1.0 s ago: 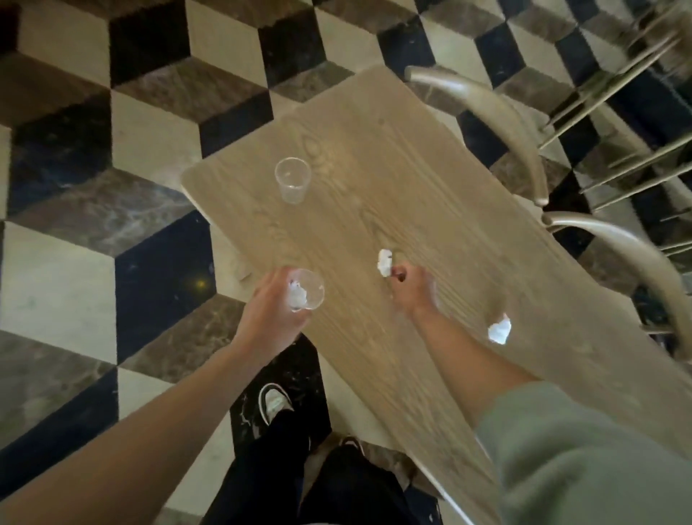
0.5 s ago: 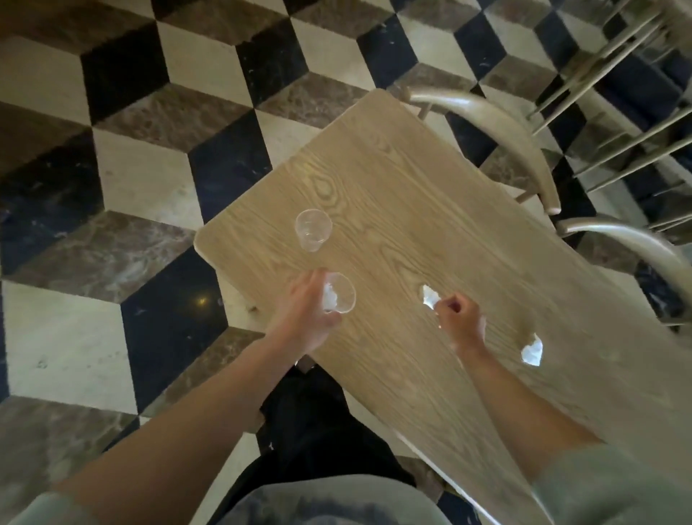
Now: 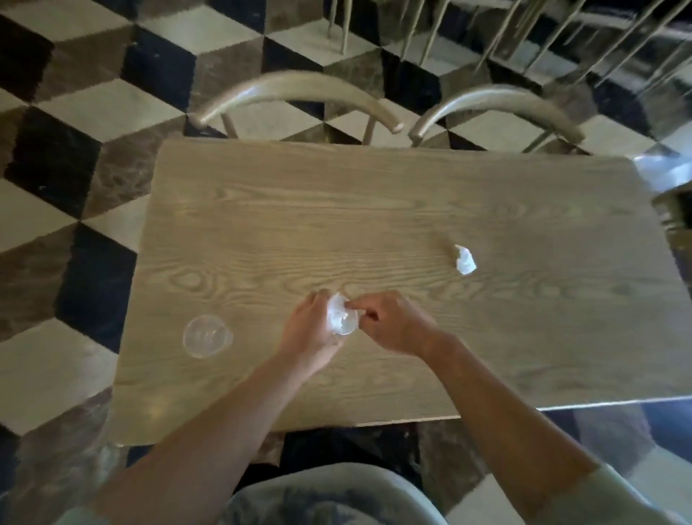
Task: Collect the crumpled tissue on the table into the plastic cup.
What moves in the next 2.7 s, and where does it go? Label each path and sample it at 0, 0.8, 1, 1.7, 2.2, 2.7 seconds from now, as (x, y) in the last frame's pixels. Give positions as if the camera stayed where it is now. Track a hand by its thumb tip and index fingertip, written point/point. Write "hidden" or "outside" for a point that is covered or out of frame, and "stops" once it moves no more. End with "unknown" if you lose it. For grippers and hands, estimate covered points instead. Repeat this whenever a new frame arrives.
clear plastic cup with tissue inside: (342, 318) (307, 337) (246, 383) (87, 392) (28, 324) outside
empty clear plastic cup: (206, 337) (206, 337) (206, 337) (167, 327) (47, 316) outside
crumpled white tissue: (465, 260) (303, 321) hidden hidden hidden hidden
left hand: (340, 333)/(335, 297) (305, 352)/(303, 317) (253, 398)/(254, 361) (95, 412)/(87, 370) (42, 339)/(39, 300) outside
right hand: (364, 316)/(343, 309) (307, 329)/(314, 319) (260, 386)/(244, 386) (159, 335)/(171, 328) (62, 347)/(34, 331) outside

